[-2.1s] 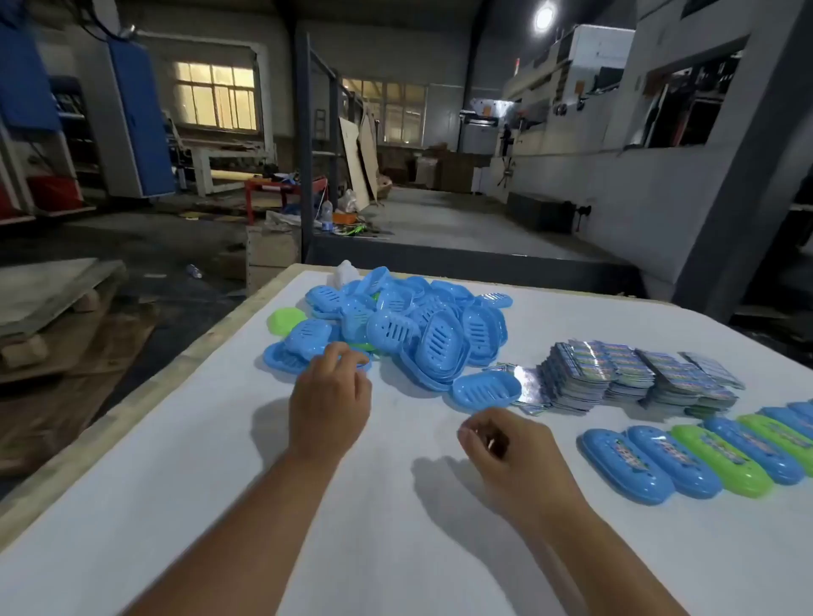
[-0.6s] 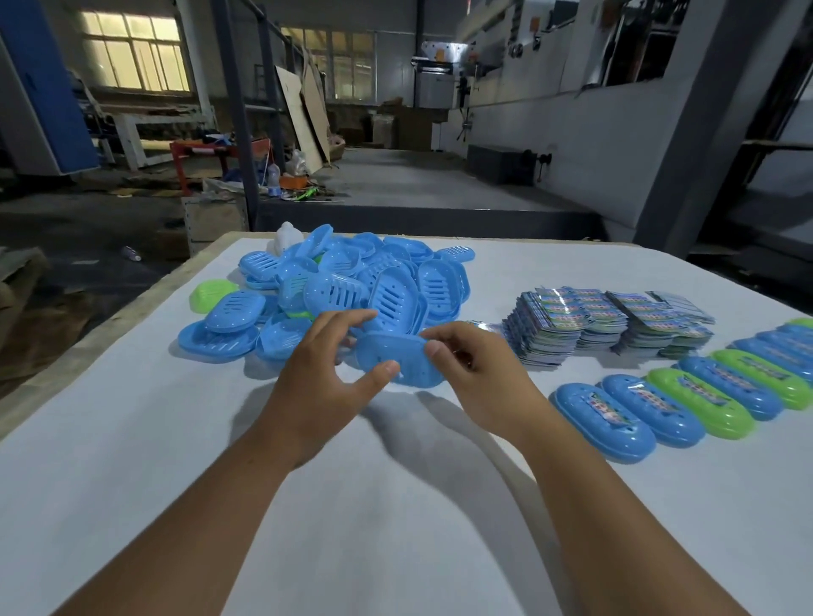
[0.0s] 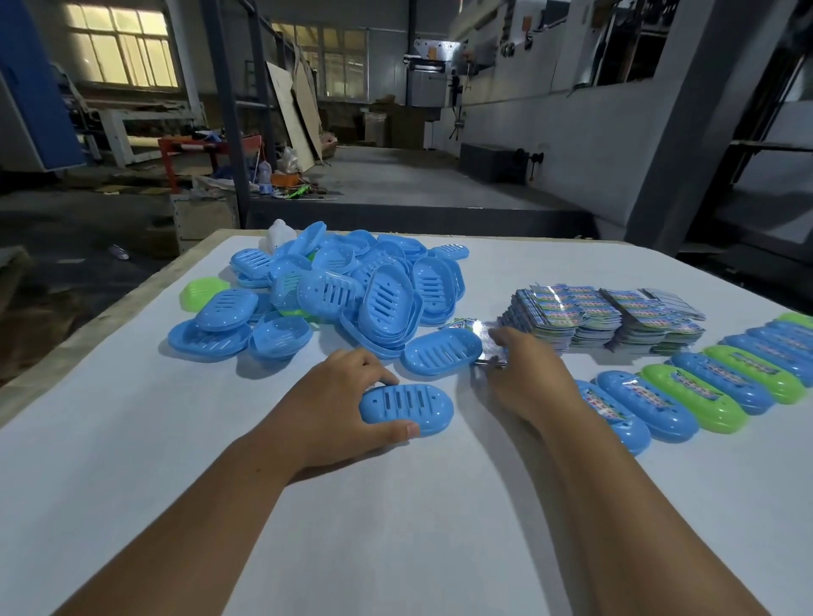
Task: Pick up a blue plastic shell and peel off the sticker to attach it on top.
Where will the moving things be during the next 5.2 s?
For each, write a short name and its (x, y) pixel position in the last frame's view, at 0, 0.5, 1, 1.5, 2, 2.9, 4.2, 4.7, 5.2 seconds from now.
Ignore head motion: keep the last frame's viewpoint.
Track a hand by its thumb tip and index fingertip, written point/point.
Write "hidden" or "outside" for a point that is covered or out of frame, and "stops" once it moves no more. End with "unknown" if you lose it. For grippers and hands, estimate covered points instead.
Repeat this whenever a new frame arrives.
colorful sticker sheet: (480, 340) (476, 333) (397, 320) (402, 367) (409, 372) (424, 396) (325, 412) (330, 423) (336, 436)
small printed sticker: hidden hidden hidden (401, 332) (405, 337) (405, 349) (419, 341) (404, 348) (404, 344)
small printed sticker: hidden hidden hidden (403, 355) (409, 359) hidden (332, 400) hidden hidden
small printed sticker: hidden hidden hidden (407, 377) (412, 382) hidden (326, 415) hidden hidden
left hand: (417, 429)/(399, 381) (418, 386)/(397, 377) (371, 311)/(385, 344) (395, 346)/(395, 356) (374, 338)/(377, 355) (398, 346)/(402, 361) (310, 355)/(298, 363) (403, 343)/(407, 362) (401, 333)/(398, 349)
right hand: (483, 370)/(487, 334) (500, 353)/(495, 360) (425, 340)/(420, 335) (411, 329)/(425, 328) (418, 333)/(429, 323) (419, 351)/(437, 375) (438, 342)/(451, 361) (412, 343)/(429, 366) (423, 335)/(432, 360)

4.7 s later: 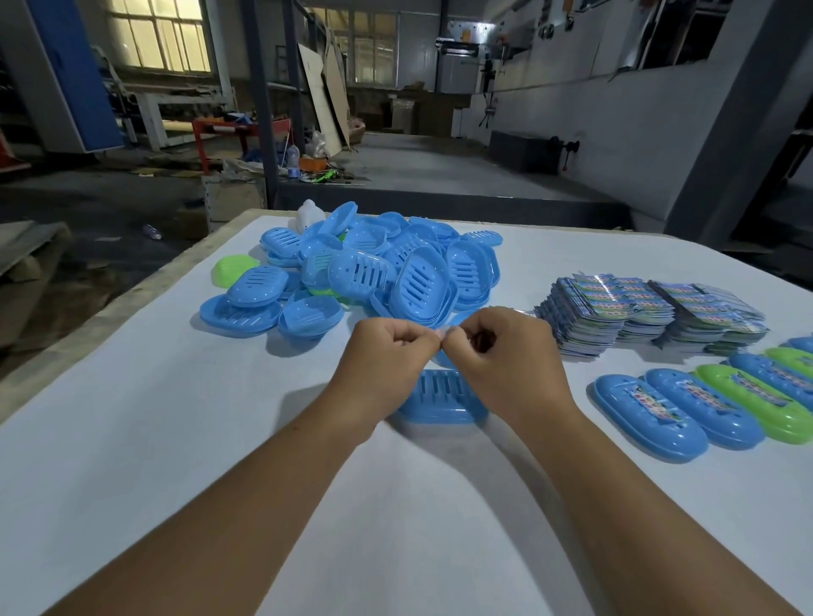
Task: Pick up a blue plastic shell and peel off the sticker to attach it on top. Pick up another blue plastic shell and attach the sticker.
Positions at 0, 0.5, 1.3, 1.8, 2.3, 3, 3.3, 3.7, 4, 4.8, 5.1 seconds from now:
blue slotted plastic shell: (440, 398) (440, 398) (440, 399) (441, 401) (443, 403) (443, 403) (548, 410) (610, 403) (640, 395) (649, 415) (649, 415)
small printed sticker: (442, 333) (441, 329) (440, 380) (441, 386) (444, 383) (456, 395) (557, 405) (624, 405) (654, 395) (650, 403) (650, 403)
left hand: (441, 327)/(444, 347) (440, 317)/(435, 333) (437, 381)/(411, 393) (439, 382)/(408, 392) (441, 372)/(404, 382) (396, 329)/(389, 346) (408, 332)/(399, 347) (414, 335)/(404, 350) (418, 337)/(402, 354) (367, 307)/(354, 310) (339, 322)/(321, 306)
right hand: (451, 328)/(467, 353) (462, 319)/(470, 347) (451, 375)/(501, 395) (445, 378)/(473, 391) (445, 375)/(481, 388) (423, 412)/(428, 371) (513, 409)/(539, 387) (579, 399)/(618, 366) (612, 387)/(660, 355) (428, 326)/(430, 315) (432, 331)/(433, 323)

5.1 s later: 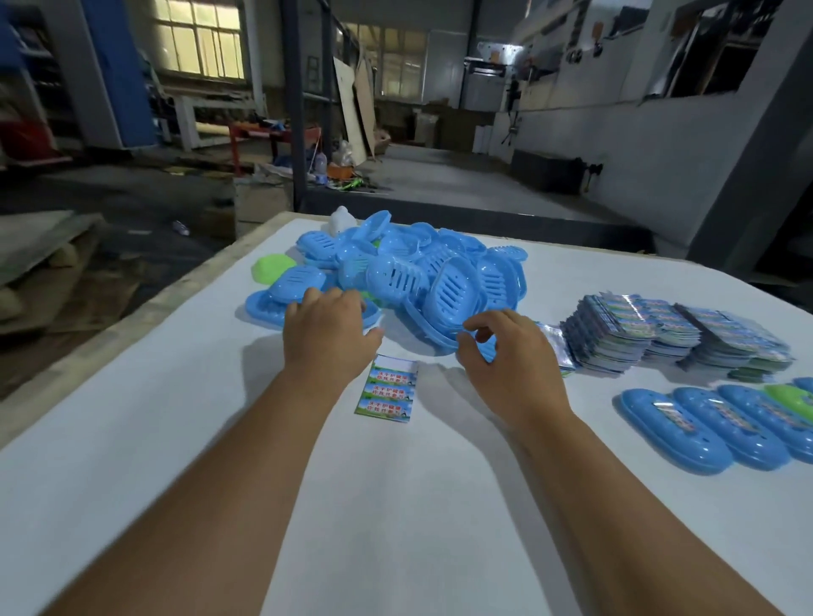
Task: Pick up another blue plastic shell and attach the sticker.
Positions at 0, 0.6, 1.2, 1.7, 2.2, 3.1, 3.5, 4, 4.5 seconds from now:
blue slotted plastic shell: (353, 312) (415, 292) (472, 377) (481, 395) stops
colorful sticker sheet: (387, 389) (387, 389) (387, 389) (396, 392) (400, 394) (472, 346) stops
small printed sticker: (391, 377) (391, 377) (391, 377) hidden hidden (465, 330) (466, 331) (464, 335) (464, 340)
small printed sticker: (386, 392) (386, 392) (386, 392) (393, 398) (395, 401) (467, 355) (468, 356) hidden hidden
left hand: (376, 323)/(359, 307) (406, 277)/(401, 281) (406, 306)/(391, 335) (414, 389)/(387, 334) (409, 388)/(400, 334) (438, 330)/(435, 304) (437, 330)/(435, 301) (453, 334)/(445, 301) (460, 338)/(451, 308)
right hand: (465, 337)/(466, 330) (459, 330)/(479, 290) (456, 403)/(460, 356) (465, 403)/(467, 367) (458, 382)/(469, 360) (468, 331)/(476, 307) (470, 329)/(482, 306) (461, 334)/(459, 349) (471, 339)/(466, 362)

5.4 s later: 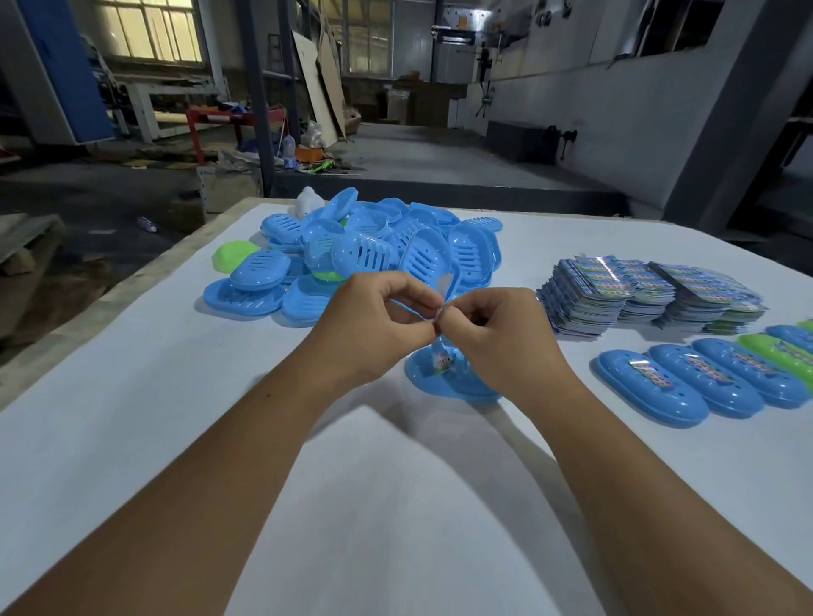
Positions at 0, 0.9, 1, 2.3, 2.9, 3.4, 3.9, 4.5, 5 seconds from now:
colorful sticker sheet: (442, 325) (437, 318) (438, 318) (340, 364) stops
small printed sticker: (438, 318) (438, 304) (437, 303) (440, 322) (439, 316) (448, 317) (460, 360) stops
small printed sticker: hidden (437, 332) (437, 329) hidden (368, 378) hidden hidden hidden hidden
left hand: (437, 328)/(439, 309) (422, 308)/(413, 286) (416, 307)/(408, 286) (438, 313)/(444, 332) (430, 296)/(427, 310) (443, 303)/(439, 325) (442, 349)/(421, 364) (456, 348)/(431, 354) (447, 334)/(432, 332)
right hand: (449, 313)/(438, 332) (434, 295)/(433, 315) (440, 296)/(439, 319) (445, 319)/(463, 340) (457, 310)/(468, 332) (460, 311)/(490, 341) (473, 356)/(503, 367) (466, 354)/(507, 374) (456, 352)/(473, 335)

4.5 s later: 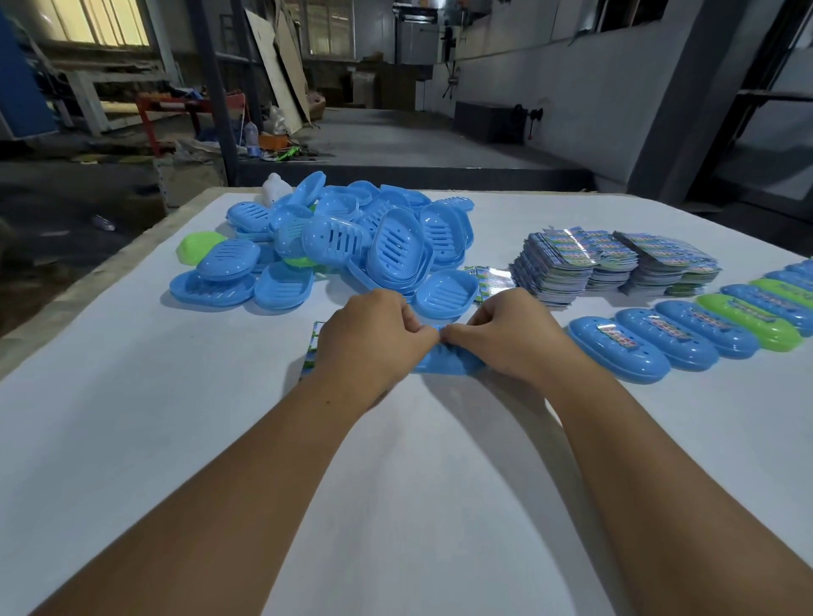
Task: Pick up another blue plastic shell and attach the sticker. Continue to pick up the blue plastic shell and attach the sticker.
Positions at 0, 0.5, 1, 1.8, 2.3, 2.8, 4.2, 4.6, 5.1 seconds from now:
blue slotted plastic shell: (445, 352) (443, 351) (526, 342) (600, 329) (608, 341) stops
blue slotted plastic shell: (446, 293) (446, 293) (446, 293) (446, 293) (435, 296) (453, 277) (417, 337) stops
colorful sticker sheet: (315, 348) (315, 348) (315, 348) (315, 348) hidden hidden (334, 360) (332, 356) (354, 317)
small printed sticker: (441, 333) (435, 333) (530, 334) (578, 332) (609, 330) stops
small printed sticker: hidden hidden hidden hidden hidden hidden hidden (339, 358) (354, 328)
left hand: (433, 324)/(408, 332) (423, 311)/(408, 310) (416, 305)/(406, 298) (414, 312)/(405, 308) (399, 302)/(390, 303) (418, 317)/(401, 261) (367, 340)/(336, 301) (357, 340)/(332, 295) (366, 290)/(357, 256)
right hand: (443, 330)/(483, 346) (433, 328)/(448, 311) (508, 337)/(528, 318) (556, 313)/(578, 293) (412, 307)/(432, 287) (452, 261)/(451, 249) (417, 349)/(416, 319) (412, 349)/(415, 316) (405, 322)/(409, 290)

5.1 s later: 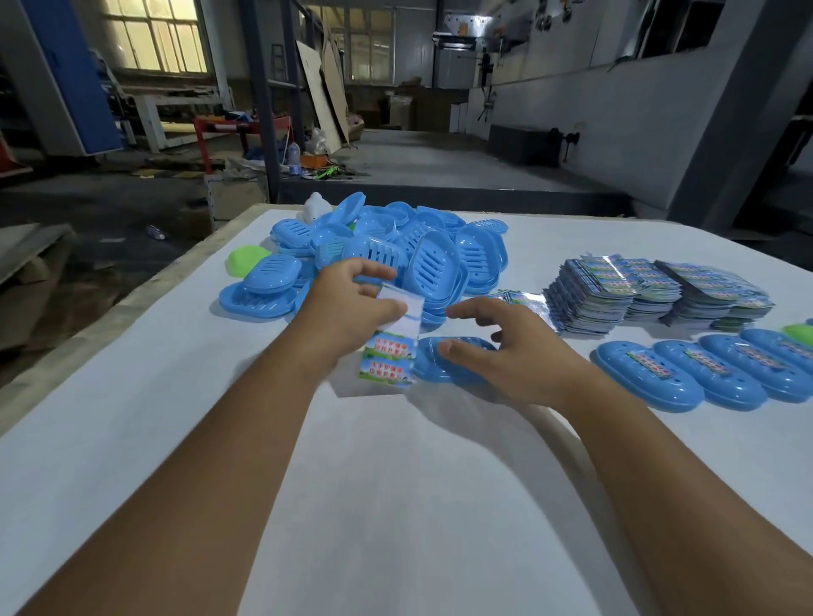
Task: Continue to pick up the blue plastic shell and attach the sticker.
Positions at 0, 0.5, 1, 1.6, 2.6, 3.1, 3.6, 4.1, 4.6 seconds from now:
colorful sticker sheet: (393, 337) (455, 306) (454, 310) (454, 308) (455, 310) (427, 320) (385, 359) (391, 384) (391, 384)
small printed sticker: (391, 347) (450, 316) (451, 320) (451, 322) (452, 321) (466, 324) (463, 336) (457, 322) (459, 320)
left hand: (402, 310)/(395, 277) (420, 303)/(415, 278) (424, 314)/(422, 282) (438, 315)/(427, 280) (445, 312)/(439, 290) (399, 311)/(396, 300) (359, 349)/(350, 340) (452, 312)/(441, 329) (456, 315)/(454, 335)
right hand: (439, 343)/(444, 312) (464, 304)/(471, 287) (464, 305)/(475, 272) (453, 315)/(452, 324) (456, 317)/(454, 335) (482, 323)/(478, 343) (476, 332)/(477, 356) (467, 322)/(471, 343) (460, 316)/(464, 337)

